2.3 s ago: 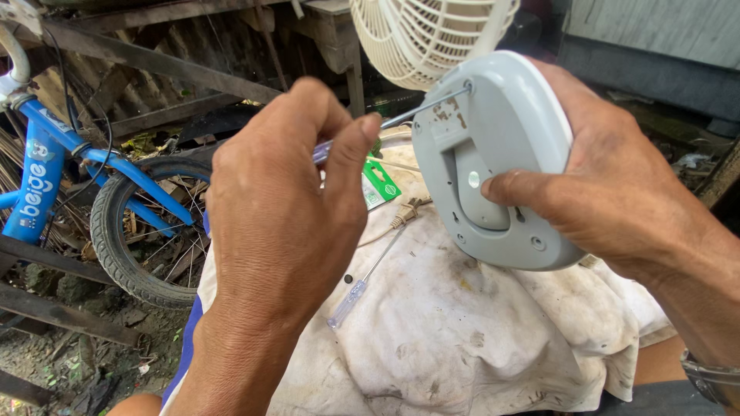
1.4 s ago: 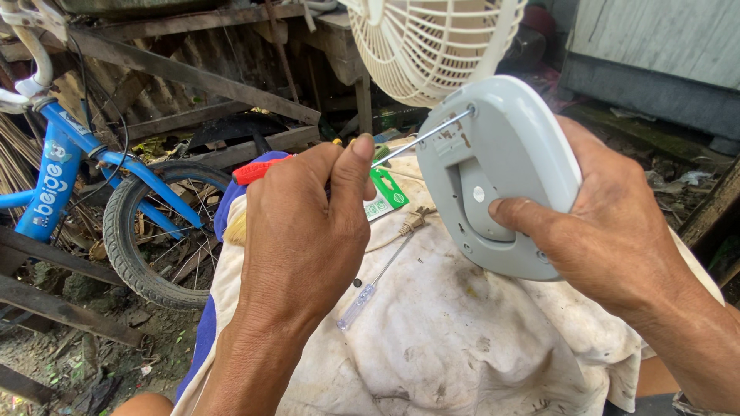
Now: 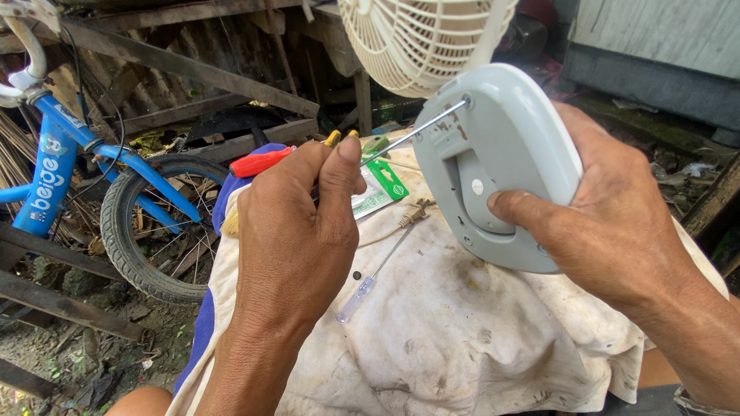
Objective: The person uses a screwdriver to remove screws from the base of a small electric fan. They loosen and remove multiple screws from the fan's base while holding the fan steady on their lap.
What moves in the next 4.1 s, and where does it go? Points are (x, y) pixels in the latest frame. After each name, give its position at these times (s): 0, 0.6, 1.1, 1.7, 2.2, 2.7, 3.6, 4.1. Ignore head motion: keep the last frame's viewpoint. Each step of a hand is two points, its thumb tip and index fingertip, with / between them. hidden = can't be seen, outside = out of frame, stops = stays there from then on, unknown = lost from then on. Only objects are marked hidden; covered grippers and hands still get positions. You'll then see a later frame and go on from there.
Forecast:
small white electric fan with grey base: (472, 116) (467, 102) (382, 179) (441, 119) (483, 111) (478, 115) (466, 121) (480, 115)
screwdriver with clear purple handle: (382, 151) (373, 218) (361, 252) (346, 223) (399, 159) (397, 161) (400, 178) (406, 159)
left hand: (351, 141)/(353, 194) (352, 215)/(370, 259) (350, 261)/(335, 282) (332, 235)/(328, 244) (392, 163)/(381, 176) (382, 172)/(372, 183) (376, 175)/(391, 211) (389, 157)/(378, 204)
right hand: (499, 208)/(517, 122) (508, 196)/(518, 97) (494, 252)/(430, 180) (513, 196)/(499, 109) (544, 180)/(545, 116) (532, 186)/(533, 99) (522, 184)/(520, 100) (539, 179)/(538, 100)

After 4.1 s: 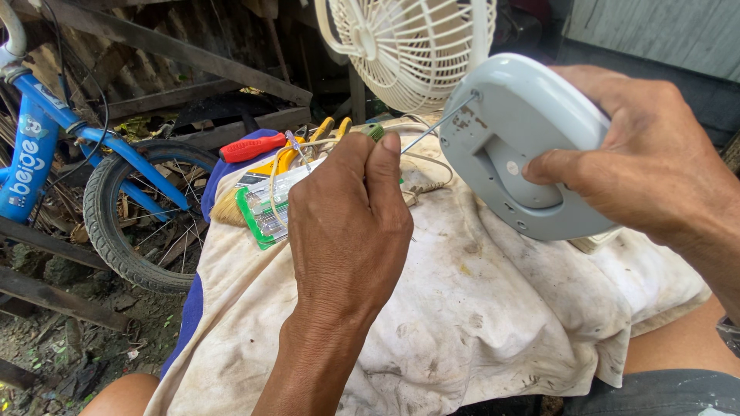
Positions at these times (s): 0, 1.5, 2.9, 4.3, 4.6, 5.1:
small white electric fan with grey base: (481, 106) (528, 85) (477, 112) (431, 91) (396, 161) (459, 98)
screwdriver with clear purple handle: (407, 148) (482, 95) (410, 176) (347, 238) (342, 256) (350, 201)
left hand: (389, 146)/(377, 194) (483, 98)/(462, 117) (401, 191)/(392, 205) (330, 232)/(324, 259) (339, 248)/(318, 277) (328, 209)/(322, 225)
right hand: (539, 173)/(540, 93) (587, 152)/(584, 88) (535, 187)/(538, 100) (532, 192)/(509, 104) (518, 234)/(463, 171) (523, 172)/(520, 72)

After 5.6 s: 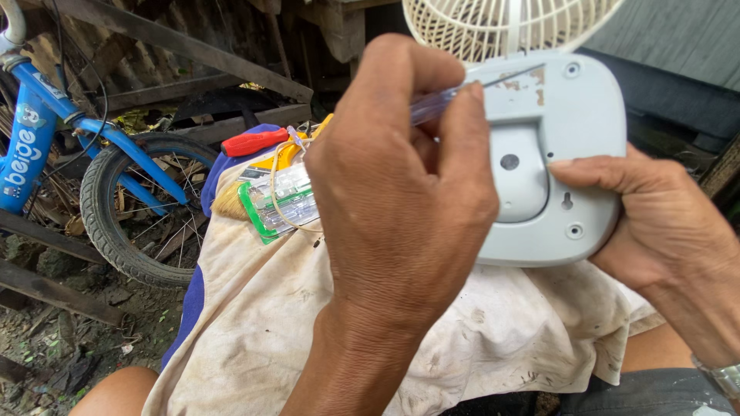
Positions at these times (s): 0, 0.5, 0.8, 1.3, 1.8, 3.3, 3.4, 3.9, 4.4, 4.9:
small white electric fan with grey base: (520, 92) (551, 100) (538, 98) (521, 80) (524, 77) (509, 91) (509, 91) (513, 91) (513, 90) (518, 87)
screwdriver with clear purple handle: (462, 94) (501, 84) (494, 71) (494, 75) (462, 96) (446, 119) (448, 120) (440, 125) (446, 116) (459, 115)
left hand: (464, 92)/(456, 98) (509, 80)/(504, 84) (501, 65)/(492, 72) (487, 59)/(459, 64) (447, 76)/(415, 134) (423, 119)/(397, 174) (433, 109)/(415, 141) (418, 119)/(391, 169) (425, 122)/(397, 146) (443, 127)/(414, 139)
right hand: (562, 166)/(544, 136) (554, 178)/(542, 123) (543, 180)/(550, 115) (538, 171)/(562, 100) (542, 168)/(575, 91) (532, 182)/(567, 95) (532, 181)/(568, 94) (535, 180)/(568, 96) (535, 179)/(568, 97) (539, 177)/(574, 98)

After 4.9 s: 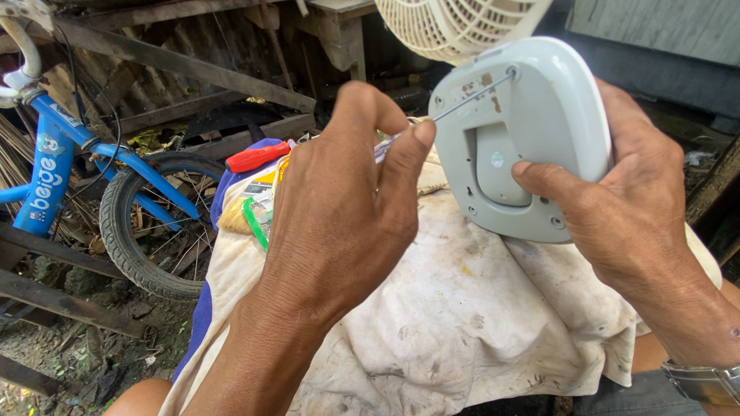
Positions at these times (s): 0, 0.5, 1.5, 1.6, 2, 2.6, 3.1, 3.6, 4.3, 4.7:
small white electric fan with grey base: (499, 87) (498, 89) (492, 87) (492, 85) (493, 85) (479, 85) (517, 54) (562, 89) (462, 193) (445, 190)
screwdriver with clear purple handle: (434, 120) (420, 119) (416, 117) (424, 116) (418, 115) (405, 119) (388, 171) (408, 156) (414, 106) (458, 46)
left hand: (419, 132)/(393, 146) (399, 104)/(372, 175) (395, 97)/(373, 161) (403, 125)/(376, 140) (396, 104)/(369, 159) (386, 106)/(370, 167) (359, 169)/(369, 216) (392, 160)/(392, 179) (401, 70)/(404, 90) outside/(442, 29)
right hand: (526, 174)/(556, 94) (523, 177)/(552, 97) (522, 171)/(551, 92) (523, 171)/(550, 93) (522, 168)/(547, 92) (521, 179)/(541, 115) (568, 139)/(558, 96) (661, 173)/(628, 176) (540, 286)/(531, 250) (518, 292)/(496, 246)

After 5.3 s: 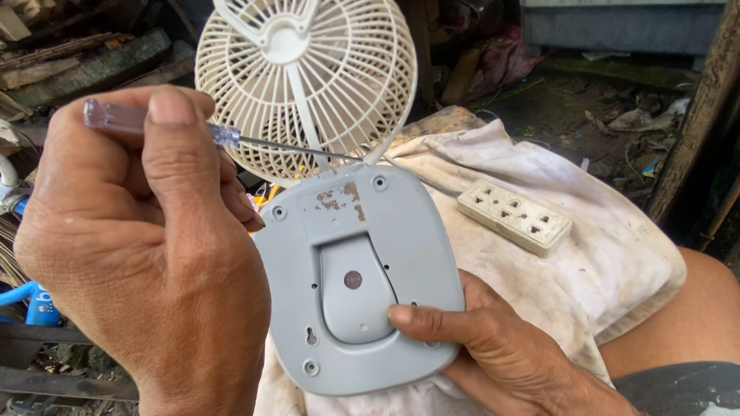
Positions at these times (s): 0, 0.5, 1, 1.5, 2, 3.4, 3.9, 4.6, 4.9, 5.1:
small white electric fan with grey base: (335, 199) (319, 204) (363, 185) (374, 170) (395, 196) (368, 192) (369, 194) (376, 194) (372, 196) (364, 203)
screwdriver with clear purple handle: (225, 136) (210, 142) (264, 156) (298, 164) (321, 151) (314, 133) (285, 113) (313, 135) (325, 135) (316, 134)
left hand: (164, 84)/(202, 129) (149, 97)/(176, 115) (259, 114)/(266, 130) (301, 129)/(295, 140) (326, 133)/(314, 135) (310, 123)/(314, 118) (284, 89)/(283, 93) (313, 119)/(308, 115) (323, 125)/(325, 118) (314, 127)/(317, 120)
right hand: (397, 310)/(377, 267) (392, 319)/(380, 264) (409, 311)/(411, 253) (406, 312)/(393, 262) (404, 312)/(392, 268) (389, 312)/(383, 262) (393, 311)/(386, 267) (396, 310)/(385, 268) (393, 312)/(389, 268) (394, 306)/(397, 270)

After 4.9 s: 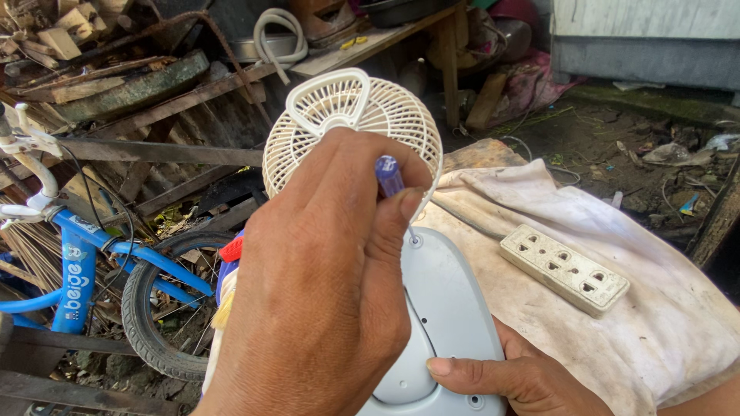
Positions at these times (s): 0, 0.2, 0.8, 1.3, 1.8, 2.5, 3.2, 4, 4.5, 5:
small white electric fan with grey base: (414, 231) (405, 236) (400, 237) (400, 241) (401, 243) (390, 272) (389, 275) (431, 245) (428, 255) (426, 250)
screwdriver with clear purple handle: (395, 188) (385, 185) (392, 173) (396, 185) (392, 166) (395, 217) (341, 203) (336, 338) stops
screwdriver with clear purple handle: hidden hidden hidden hidden hidden hidden hidden (287, 233) (302, 211) (322, 181)
left hand: (408, 190)/(410, 183) (396, 190)/(398, 181) (408, 177)/(413, 114) (414, 179)/(421, 154) (429, 161)/(419, 103) (380, 194)/(413, 169) (308, 171)/(307, 158) (273, 239)/(277, 240) (287, 235)/(271, 224) (330, 180)/(291, 129)
right hand: (440, 361)/(426, 304) (440, 354)/(433, 305) (438, 362)/(426, 299) (440, 365)/(432, 285) (442, 372)/(430, 296) (438, 366)/(420, 320) (439, 369)/(434, 306) (466, 333)/(479, 292) (467, 349)/(473, 300) (473, 341)/(478, 307)

